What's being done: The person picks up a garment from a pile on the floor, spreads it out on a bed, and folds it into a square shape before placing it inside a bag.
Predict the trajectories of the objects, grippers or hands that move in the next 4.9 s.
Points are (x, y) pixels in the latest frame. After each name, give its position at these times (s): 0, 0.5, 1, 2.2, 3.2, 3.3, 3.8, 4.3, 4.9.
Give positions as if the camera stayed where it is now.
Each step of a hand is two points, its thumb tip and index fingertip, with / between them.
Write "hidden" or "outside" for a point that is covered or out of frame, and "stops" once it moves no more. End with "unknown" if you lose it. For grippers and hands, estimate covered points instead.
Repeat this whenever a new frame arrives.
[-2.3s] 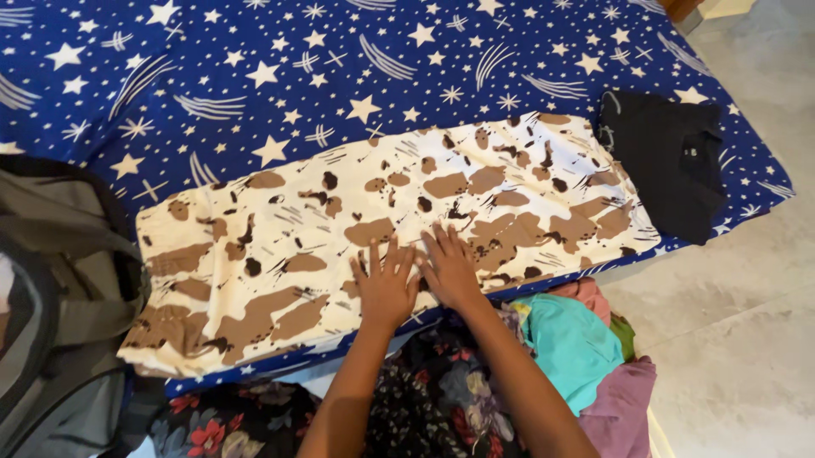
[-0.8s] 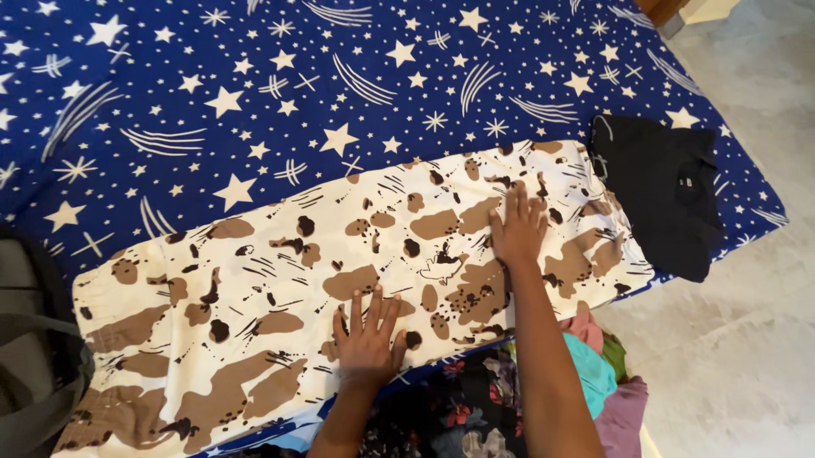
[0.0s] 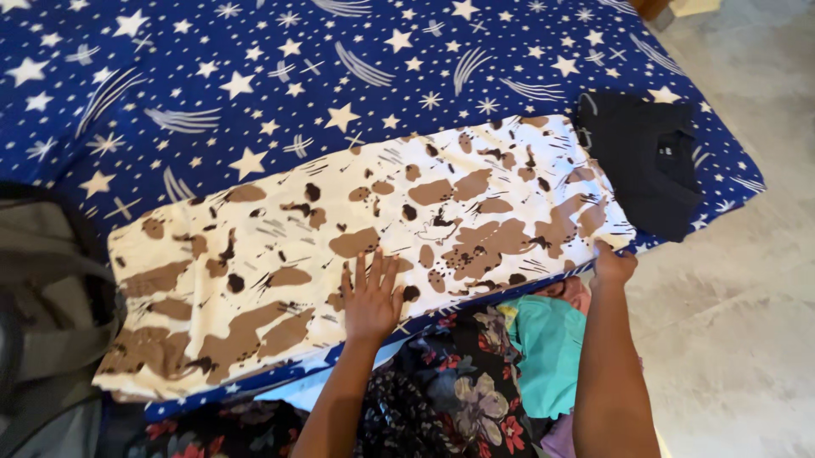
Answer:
cream and brown camouflage-print trousers: (372, 247) (373, 228) (305, 248) (252, 271) (258, 263) (269, 267) (329, 323) (304, 190) (338, 238)
left hand: (400, 286)/(394, 254) (402, 315)/(394, 281) (282, 308)/(296, 281) (153, 377)/(138, 375) (134, 367)/(119, 363) (133, 369)/(124, 367) (104, 312)/(122, 318) (120, 295)/(127, 288) (242, 339)/(237, 341)
right hand: (597, 232)/(625, 237) (595, 214)/(603, 208) (343, 263)/(332, 239) (386, 317)/(398, 273) (429, 283)/(421, 262) (449, 282)/(441, 261) (535, 251)/(528, 237) (544, 216)/(539, 199) (486, 274)/(480, 256)

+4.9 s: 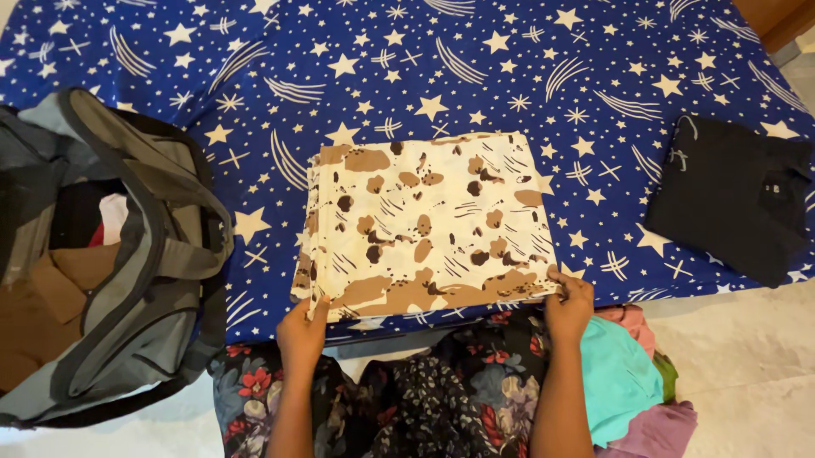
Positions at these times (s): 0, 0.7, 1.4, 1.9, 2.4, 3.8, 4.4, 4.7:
left hand: (327, 296)/(320, 298) (303, 293)/(292, 287) (333, 296)/(325, 280) (373, 308)/(360, 276) (364, 298)/(354, 269) (317, 201)/(307, 203) (327, 200)/(309, 189) (438, 295)/(426, 262)
right hand: (557, 293)/(555, 273) (551, 295)/(556, 284) (553, 303)/(554, 293) (551, 305)/(554, 292) (427, 290)/(445, 256) (424, 290)/(439, 258) (425, 288)/(440, 257) (429, 285)/(435, 257)

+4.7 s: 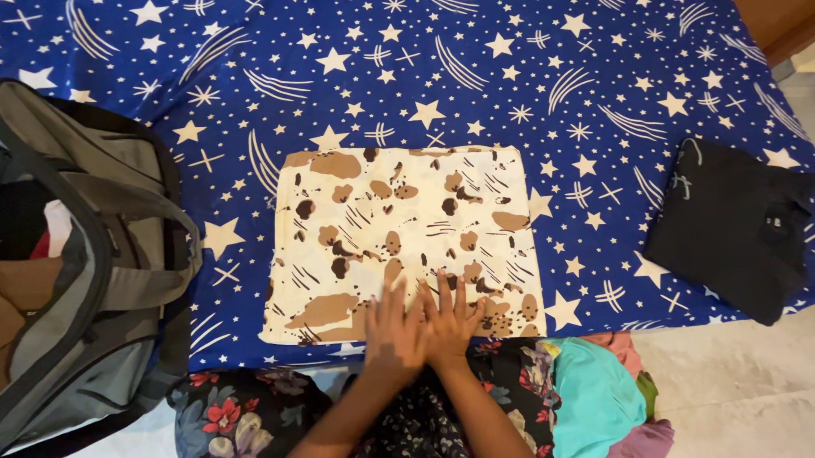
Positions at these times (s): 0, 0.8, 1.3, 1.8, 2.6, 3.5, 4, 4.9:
left hand: (426, 323)/(415, 286) (415, 375)/(409, 330) (415, 379)/(416, 335) (414, 375)/(415, 332) (444, 360)/(439, 324) (444, 374)/(452, 336) (434, 383)/(435, 340) (361, 365)/(349, 324)
right hand: (417, 308)/(425, 278) (420, 318)/(434, 282) (422, 309)/(434, 280) (416, 263)/(428, 232) (406, 257)/(420, 222) (412, 215)/(427, 184) (416, 205)/(431, 175) (385, 309)/(394, 269)

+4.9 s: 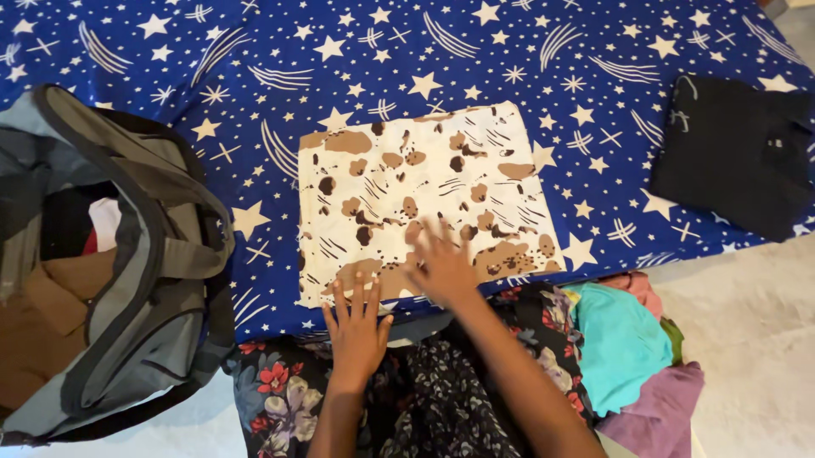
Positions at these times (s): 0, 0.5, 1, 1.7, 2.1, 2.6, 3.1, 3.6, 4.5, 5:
cream and brown camouflage-print trousers: (424, 204) (424, 204) (424, 204) (424, 204) (424, 204) (424, 204) (424, 204) (424, 204) (435, 214) (439, 217)
left hand: (391, 317)/(376, 280) (392, 315)/(376, 279) (419, 326)/(411, 287) (420, 327)/(416, 287) (419, 324)/(415, 285) (419, 319)/(412, 283) (418, 319)/(412, 283) (408, 317)/(410, 283) (432, 155)/(420, 122) (435, 162)/(422, 156)
right hand: (407, 266)/(412, 229) (568, 249)/(566, 238) (546, 274)/(549, 257) (470, 305)/(467, 298) (452, 307)/(447, 292) (446, 308)/(450, 288) (450, 285)/(446, 285) (441, 283)/(436, 286) (433, 288)/(427, 291) (437, 287)/(428, 297)

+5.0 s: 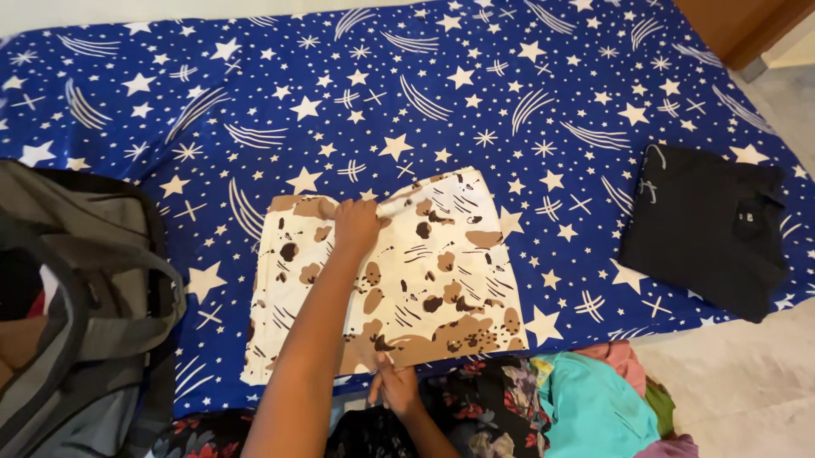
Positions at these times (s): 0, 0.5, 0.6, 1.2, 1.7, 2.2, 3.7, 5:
cream and brown camouflage-print trousers: (385, 277) (354, 312) (331, 329) (323, 195) (352, 278) (349, 279) (334, 278) (351, 278)
left hand: (386, 219)/(373, 213) (271, 233)/(277, 235) (226, 236)/(238, 245) (156, 223)/(173, 195) (265, 340)/(259, 337) (250, 343)/(253, 346) (252, 321)/(239, 278) (342, 299)/(334, 270)
right hand: (381, 353)/(374, 362) (418, 361)/(410, 374) (446, 370)/(433, 369) (497, 225)/(483, 215) (453, 318)/(459, 342) (460, 325)/(456, 328) (425, 254)/(429, 247) (341, 296)/(347, 265)

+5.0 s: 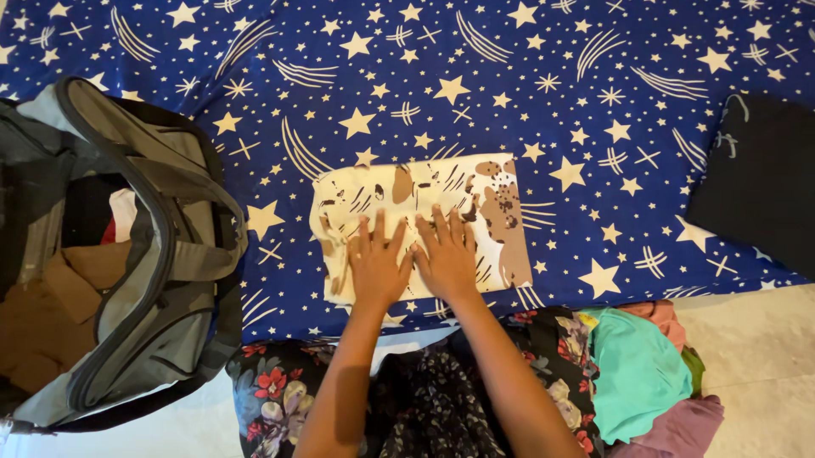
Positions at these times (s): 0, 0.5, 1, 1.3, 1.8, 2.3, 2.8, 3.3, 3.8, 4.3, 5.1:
left hand: (411, 248)/(403, 219) (377, 212)/(360, 184) (367, 207)/(350, 185) (360, 210)/(338, 188) (319, 240)/(309, 216) (325, 291)/(315, 286) (336, 300)/(318, 301) (324, 297)/(318, 299) (332, 296)/(316, 286) (406, 301)/(401, 273) (335, 269)/(314, 260)
right hand: (414, 245)/(419, 214) (432, 202)/(441, 174) (456, 175)/(466, 156) (484, 179)/(495, 158) (540, 203)/(524, 192) (519, 260)/(527, 244) (510, 271)/(523, 260) (513, 270)/(519, 263) (526, 268)/(531, 257) (451, 293)/(454, 269) (480, 267)/(500, 244)

